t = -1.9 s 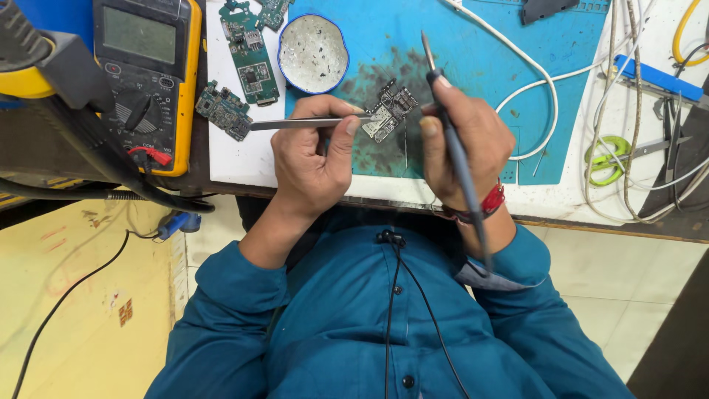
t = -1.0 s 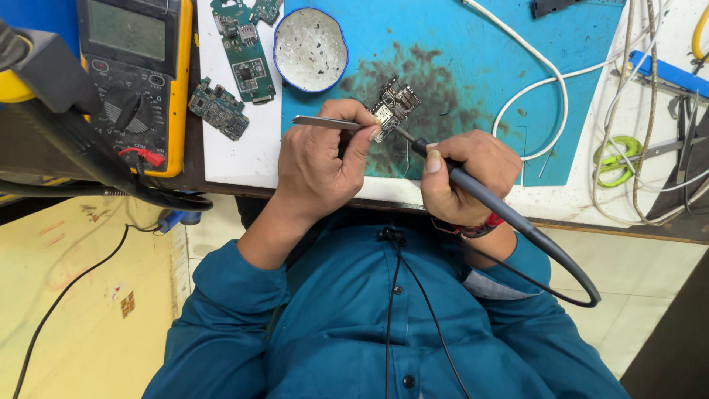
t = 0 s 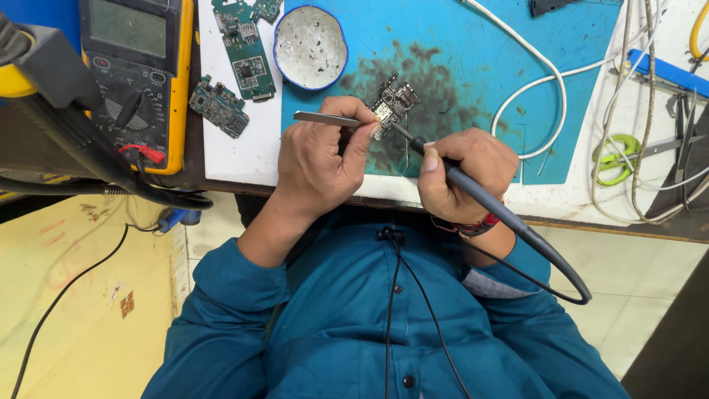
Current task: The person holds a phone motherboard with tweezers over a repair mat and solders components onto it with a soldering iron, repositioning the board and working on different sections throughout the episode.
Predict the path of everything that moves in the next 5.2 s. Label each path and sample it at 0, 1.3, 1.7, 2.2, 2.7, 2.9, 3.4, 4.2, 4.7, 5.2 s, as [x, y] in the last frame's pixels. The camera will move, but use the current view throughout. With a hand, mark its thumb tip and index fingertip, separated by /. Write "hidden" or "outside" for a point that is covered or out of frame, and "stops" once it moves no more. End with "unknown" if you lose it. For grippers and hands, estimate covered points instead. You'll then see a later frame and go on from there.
grey soldering iron: [455, 175] [446, 177] [447, 171] [447, 162] [444, 153] [443, 152] [443, 148] [441, 141] stops
metal tweezers: [336, 120] [303, 94] [302, 86] [299, 76] [291, 61] [290, 59] [286, 53] [283, 45] stops
left hand: [377, 122]/[365, 116] [353, 94]/[340, 85] [353, 85]/[339, 77] [350, 73]/[336, 64] [346, 60]/[328, 49] [344, 59]/[330, 49] [343, 53]/[325, 43] [339, 42]/[321, 31] stops
right hand: [433, 146]/[437, 151] [419, 148]/[431, 141] [417, 141]/[429, 135] [415, 132]/[427, 125] [410, 124]/[426, 116] [411, 123]/[426, 115] [413, 119]/[425, 111] [406, 110]/[422, 104] [405, 107]/[421, 98] [409, 107]/[423, 98]

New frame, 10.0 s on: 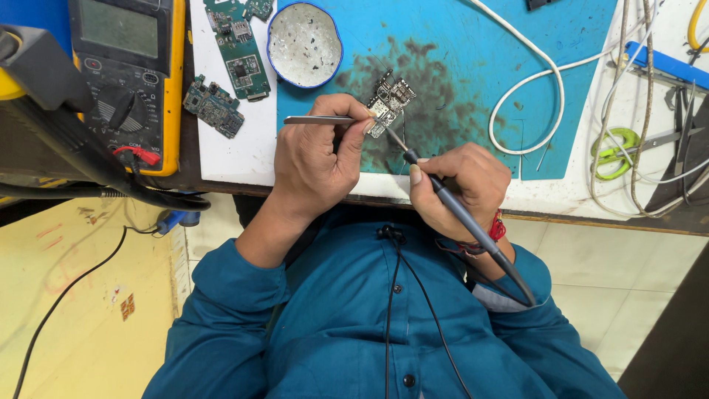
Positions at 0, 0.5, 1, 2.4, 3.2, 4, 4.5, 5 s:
grey soldering iron: [441, 191] [458, 184] [477, 196] [476, 188] [475, 191] [465, 196] [464, 194] [462, 187]
metal tweezers: [328, 120] [317, 123] [327, 152] [350, 121] [351, 121] [347, 124] [344, 119] [337, 108]
left hand: [370, 116]/[357, 109] [362, 116]/[351, 107] [368, 146]/[356, 135] [389, 122]/[379, 120] [390, 125]/[378, 120] [386, 128]/[378, 128] [384, 121]/[376, 121] [380, 110]/[372, 110]
right hand: [415, 166]/[428, 166] [427, 158]/[448, 146] [443, 168]/[463, 148] [443, 162]/[452, 160] [442, 164]/[451, 165] [436, 169]/[445, 167] [433, 166]/[442, 163] [433, 158]/[441, 155]

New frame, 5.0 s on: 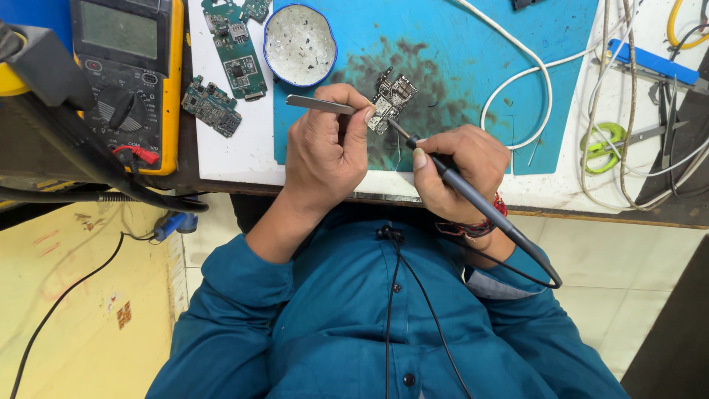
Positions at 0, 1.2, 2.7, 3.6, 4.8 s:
grey soldering iron: [449, 176] [451, 172] [448, 150] [435, 173] [430, 175]
metal tweezers: [330, 106] [329, 99] [310, 103] [321, 96] [320, 97]
black phone motherboard with silver shield: [388, 101] [388, 101] [386, 95] [381, 87] [381, 87]
left hand: [370, 107]/[362, 107] [369, 99]/[361, 99] [353, 100]/[342, 95] [359, 98]/[349, 95] [359, 99]/[349, 97]
right hand: [421, 151]/[427, 148] [423, 148]/[430, 146] [410, 136]/[455, 101] [405, 144]/[411, 138] [404, 147]/[408, 139]

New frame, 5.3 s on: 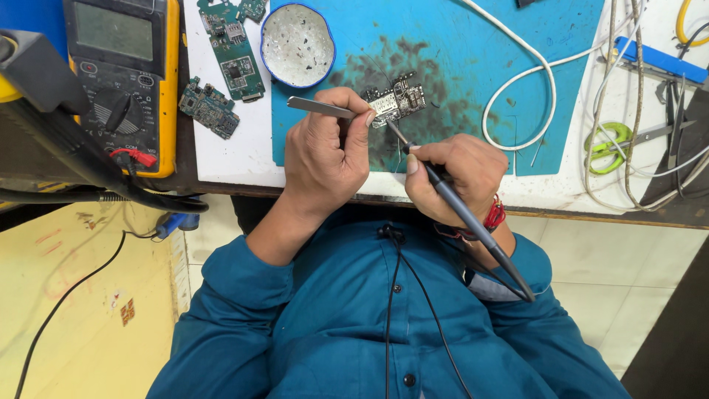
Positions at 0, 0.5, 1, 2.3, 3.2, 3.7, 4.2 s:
grey soldering iron: [441, 186] [437, 188] [437, 187] [451, 168] stops

